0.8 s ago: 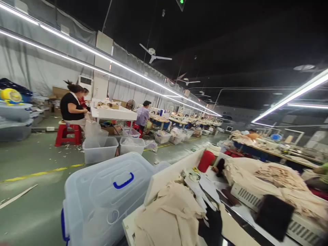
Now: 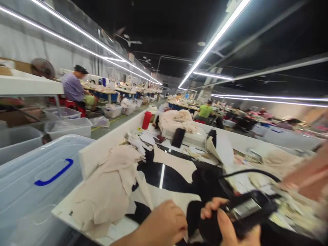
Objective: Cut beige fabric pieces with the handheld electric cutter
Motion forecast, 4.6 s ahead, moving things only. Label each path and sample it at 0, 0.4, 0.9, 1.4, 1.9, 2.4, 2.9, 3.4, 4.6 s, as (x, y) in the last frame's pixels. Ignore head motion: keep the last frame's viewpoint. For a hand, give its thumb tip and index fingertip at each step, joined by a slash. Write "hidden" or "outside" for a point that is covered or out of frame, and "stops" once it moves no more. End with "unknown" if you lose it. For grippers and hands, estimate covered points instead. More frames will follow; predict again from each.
left hand: (189, 237)/(187, 234) (184, 232)/(186, 236) (182, 229)/(185, 235) (183, 228)/(185, 235) (181, 225)/(186, 237) (171, 224)/(188, 238) (172, 222)/(187, 238) (172, 222)/(186, 238) (173, 222)/(185, 241)
right hand: (216, 204)/(229, 192) (220, 205)/(236, 197) (219, 205)/(239, 196) (218, 206)/(240, 196) (217, 206)/(232, 207) (218, 205)/(231, 210) (217, 206)/(231, 211) (219, 202)/(232, 206) (221, 203)/(234, 209)

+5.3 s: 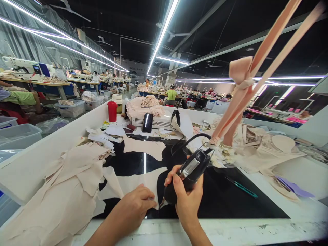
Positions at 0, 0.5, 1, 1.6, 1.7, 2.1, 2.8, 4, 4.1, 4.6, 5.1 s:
black handheld electric cutter: (189, 173) (189, 173) (188, 172) (189, 170) (188, 170) (187, 171) (186, 171) (199, 164) (203, 164) (206, 155) (202, 154)
beige fabric piece: (129, 185) (129, 185) (128, 185) (128, 185) (128, 185) (128, 185) (129, 185) (131, 192) (131, 192) stops
left hand: (145, 201)/(158, 210) (145, 200)/(157, 209) (145, 200)/(156, 209) (144, 200)/(157, 208) (145, 200)/(157, 208) (146, 200)/(157, 208) (146, 201)/(159, 207) (152, 221)/(156, 225) (151, 216)/(158, 220) (166, 196)/(172, 189) (165, 194)/(173, 188)
right hand: (174, 172)/(184, 171) (174, 172)/(183, 172) (174, 170)/(182, 171) (174, 169)/(183, 168) (174, 170)/(182, 168) (172, 170)/(180, 169) (170, 171)/(179, 170) (185, 161)/(191, 161) (188, 159)/(194, 159) (193, 152)/(198, 154) (189, 152)/(194, 153)

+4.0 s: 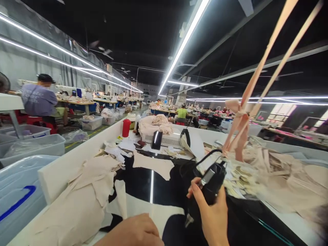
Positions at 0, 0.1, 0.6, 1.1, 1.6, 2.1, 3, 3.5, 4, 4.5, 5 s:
black handheld electric cutter: (208, 187) (212, 187) (216, 179) (212, 177) (210, 178) (216, 181) (215, 183) (212, 180) (216, 182) (217, 179) (206, 178)
left hand: outside (157, 241)/outside (174, 224)/(181, 215) (173, 221)/(183, 215) (174, 221)/(183, 215) (175, 220)/(183, 214) (168, 218)/(177, 221) (169, 219)/(176, 221) (174, 228)/(173, 221) (168, 218)/(172, 224) (166, 216)/(174, 221)
right hand: (193, 182)/(200, 183) (196, 180)/(203, 182) (202, 174)/(208, 177) (198, 173)/(203, 176) (197, 174)/(202, 176) (200, 177)/(209, 173) (199, 179)/(206, 181) (198, 175)/(205, 177) (198, 177)/(205, 179) (200, 176)/(209, 178) (192, 173)/(201, 171)

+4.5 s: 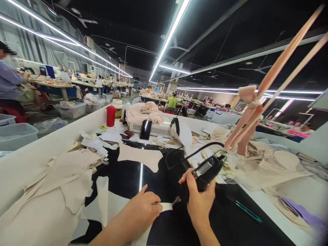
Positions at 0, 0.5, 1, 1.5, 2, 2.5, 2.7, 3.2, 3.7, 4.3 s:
black handheld electric cutter: (206, 172) (195, 172) (196, 171) (200, 174) (201, 176) (204, 178) (204, 179) (206, 178) (204, 188) (217, 196)
beige fabric piece: (119, 206) (118, 206) (118, 206) (117, 206) (118, 206) (118, 206) (118, 206) (119, 204) (121, 200) (123, 210)
left hand: (153, 210)/(158, 216) (151, 209)/(159, 214) (151, 209)/(159, 215) (150, 209)/(159, 215) (152, 210)/(159, 214) (154, 209)/(161, 214) (153, 209)/(160, 214) (153, 207)/(162, 210) (141, 211)/(155, 206) (139, 218)/(155, 217)
right hand: (188, 170)/(197, 170) (181, 168)/(189, 164) (182, 168)/(189, 166) (185, 169)/(194, 166) (185, 172)/(194, 166) (187, 174)/(196, 168) (189, 174)/(198, 168) (188, 174)/(195, 174) (188, 182)/(196, 182) (194, 190)/(206, 188)

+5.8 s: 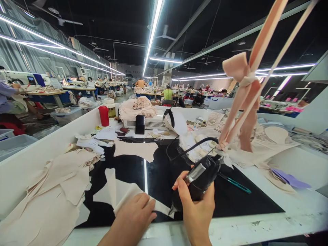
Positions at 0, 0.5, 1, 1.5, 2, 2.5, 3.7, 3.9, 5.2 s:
black handheld electric cutter: (199, 179) (201, 178) (190, 170) (188, 167) (181, 163) (175, 160) (183, 170) (178, 168) (185, 167)
left hand: (151, 213)/(154, 208) (165, 245)/(164, 208) (158, 220)/(163, 209) (164, 241)/(162, 209) (158, 224)/(162, 209) (158, 223)/(162, 208) (157, 243)/(152, 212) (156, 244)/(152, 212) (127, 205)/(139, 202)
right hand: (179, 174)/(189, 174) (179, 175)/(191, 173) (174, 166)/(184, 161) (171, 163)/(181, 158) (166, 161)/(174, 160) (161, 161)/(167, 160) (164, 168)/(176, 162) (160, 167)/(171, 160) (168, 165)/(179, 159)

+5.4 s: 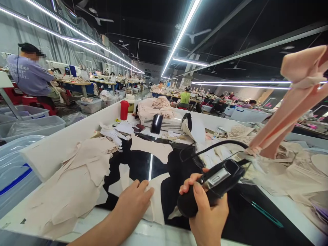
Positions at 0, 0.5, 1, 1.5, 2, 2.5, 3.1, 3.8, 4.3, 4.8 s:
black handheld electric cutter: (214, 183) (208, 187) (208, 184) (207, 183) (208, 182) (207, 176) (200, 173) (201, 170) (194, 170) (199, 175)
beige fabric piece: (136, 191) (134, 193) (132, 194) (133, 194) (133, 193) (132, 193) (132, 193) (132, 193) (131, 204) (134, 209)
left hand: (142, 197)/(150, 193) (141, 200)/(149, 193) (141, 199)/(147, 190) (156, 211)/(157, 220) (159, 217)/(163, 216) (155, 220)/(161, 214) (157, 227)/(161, 213) (158, 226)/(161, 213) (164, 239)/(163, 215) (158, 215)/(158, 213)
right hand: (193, 178)/(204, 173) (189, 181)/(199, 176) (188, 180)/(199, 174) (187, 179)/(198, 174) (187, 179)/(198, 174) (187, 172)/(198, 168) (183, 168)/(193, 165) (182, 165)/(192, 163) (179, 166)/(188, 162) (181, 171)/(192, 167)

